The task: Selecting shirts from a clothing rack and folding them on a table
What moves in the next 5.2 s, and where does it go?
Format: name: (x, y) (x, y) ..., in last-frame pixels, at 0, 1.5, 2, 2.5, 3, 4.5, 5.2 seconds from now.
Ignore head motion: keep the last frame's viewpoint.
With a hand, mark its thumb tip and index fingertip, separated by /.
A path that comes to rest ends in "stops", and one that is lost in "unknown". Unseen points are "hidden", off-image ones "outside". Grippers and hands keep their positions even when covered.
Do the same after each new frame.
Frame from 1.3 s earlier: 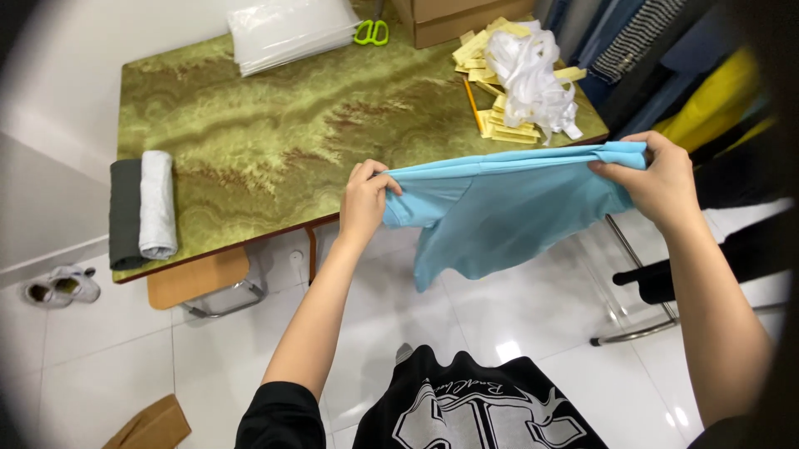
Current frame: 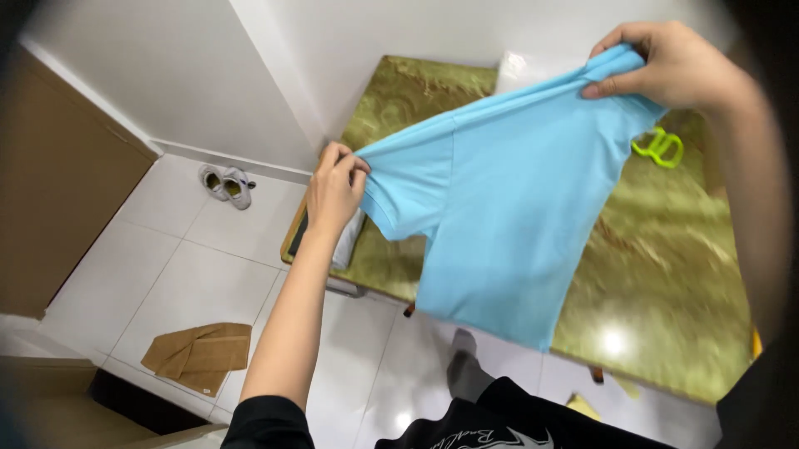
light blue polo shirt: (518, 200) (485, 193) (494, 213) (491, 216) (488, 216) (494, 210) (487, 233)
left hand: (357, 169)/(363, 173) (416, 155)/(402, 116) (481, 196)/(469, 163) (447, 225)/(440, 208) (437, 224)/(438, 213) (452, 151)/(456, 144) (462, 178)/(461, 164)
right hand: (589, 94)/(593, 65) (447, 156)/(446, 151) (531, 171)/(516, 187) (457, 224)/(459, 207) (467, 208)/(471, 207) (533, 148)/(536, 135) (529, 187)/(532, 169)

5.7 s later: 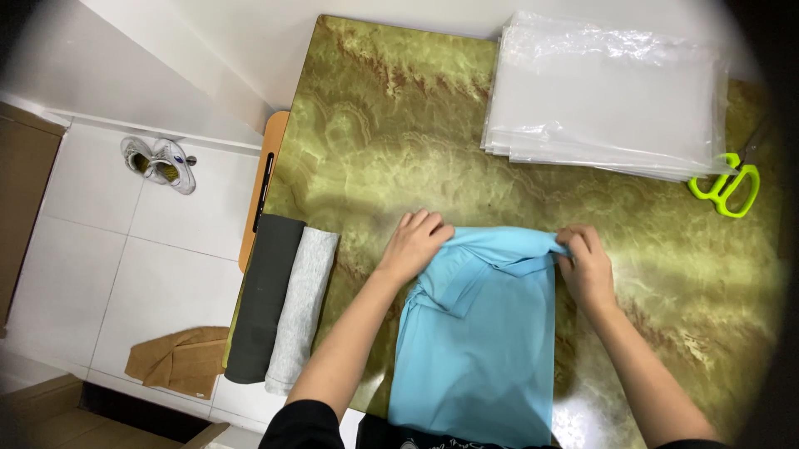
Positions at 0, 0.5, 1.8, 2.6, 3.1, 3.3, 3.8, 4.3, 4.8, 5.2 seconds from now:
light blue polo shirt: (478, 327) (478, 339) (470, 363) (472, 330) (469, 344) (470, 345) (478, 312) (481, 324) stops
left hand: (445, 235)/(448, 234) (451, 268)/(438, 263) (433, 312)/(432, 303) (427, 250)/(442, 227) (427, 291)/(428, 283) (432, 279)/(436, 250) (424, 255)/(436, 235) (416, 299)/(379, 275) (411, 318)/(407, 320) (415, 357)/(399, 340)
right hand: (556, 250)/(558, 241) (598, 247)/(595, 247) (521, 340)/(521, 329) (529, 270)/(529, 236) (517, 304)/(517, 278) (519, 303)/(530, 243) (527, 270)/(515, 230) (544, 308)/(571, 304) (558, 352)/(561, 350) (549, 371)/(557, 372)

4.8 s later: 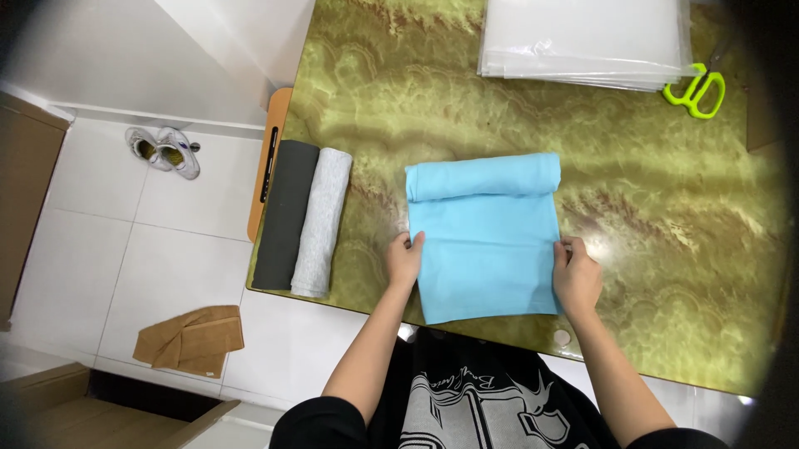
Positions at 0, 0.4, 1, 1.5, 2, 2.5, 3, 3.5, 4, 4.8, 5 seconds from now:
light blue polo shirt: (484, 231) (484, 228) (484, 226) (483, 234) (491, 246) (492, 255) (479, 251) (468, 249) (469, 252) (453, 245) (450, 252)
left hand: (423, 235)/(418, 241) (430, 260)/(412, 253) (423, 294)/(407, 265) (438, 192)/(433, 161) (452, 219)/(453, 199) (461, 243)/(450, 212) (456, 225)/(457, 215) (455, 255)/(453, 217) (450, 264)/(454, 230) (446, 267)/(439, 228) (439, 271)/(436, 234)
right hand: (560, 244)/(563, 245) (553, 264)/(561, 267) (541, 179)/(553, 155) (508, 208)/(500, 169) (504, 240)/(502, 201) (506, 240)/(493, 201) (489, 252)/(493, 213) (482, 249)/(477, 214) (472, 268)/(474, 226) (468, 257)/(462, 226) (457, 283)/(456, 237)

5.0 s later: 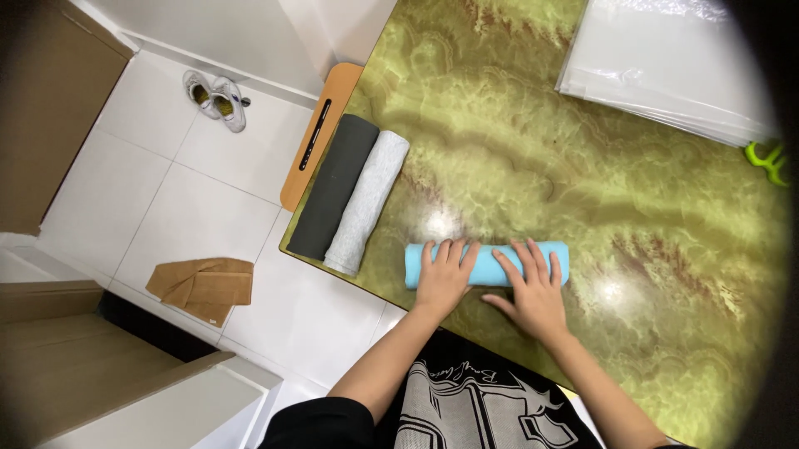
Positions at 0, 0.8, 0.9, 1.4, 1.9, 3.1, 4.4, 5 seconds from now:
light blue polo shirt: (487, 264) (408, 201) (409, 199) (408, 198) (405, 224) stops
left hand: (468, 280)/(476, 243) (402, 270)/(406, 236) (402, 268)/(407, 235) (404, 269)/(404, 238) (479, 268)/(482, 239) outside unknown
right hand: (485, 297)/(496, 251) (431, 200)/(411, 165) (427, 199)/(415, 160) (453, 236)/(469, 191) (595, 297)/(600, 269) outside unknown

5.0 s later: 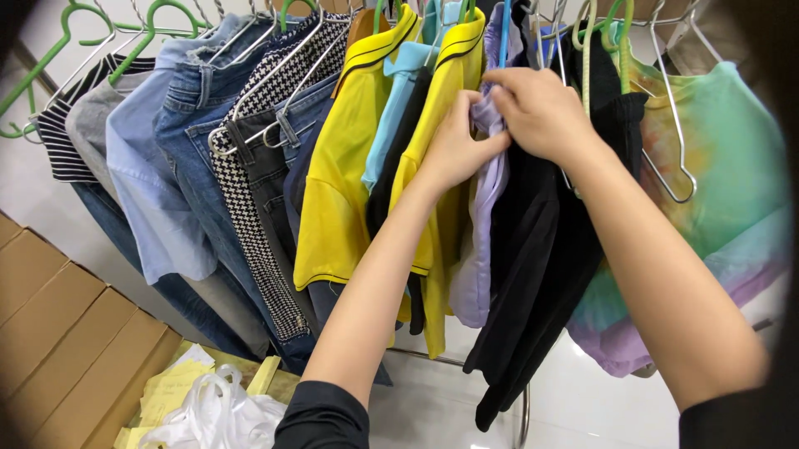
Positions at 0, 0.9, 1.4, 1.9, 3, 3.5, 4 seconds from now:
lavender shorts: (483, 206) (481, 218) (469, 225) (428, 263) outside outside outside
blue plastic hanger: (504, 37) (504, 37) (504, 103) (499, 99) hidden hidden hidden
left hand: (507, 138)/(485, 110) (496, 171)/(471, 177) (462, 236)/(455, 223) (412, 247)/(419, 223) outside outside outside
right hand: (497, 88)/(486, 76) (489, 91)/(477, 86) (498, 68)/(482, 76) (545, 14)/(494, 27) outside outside outside

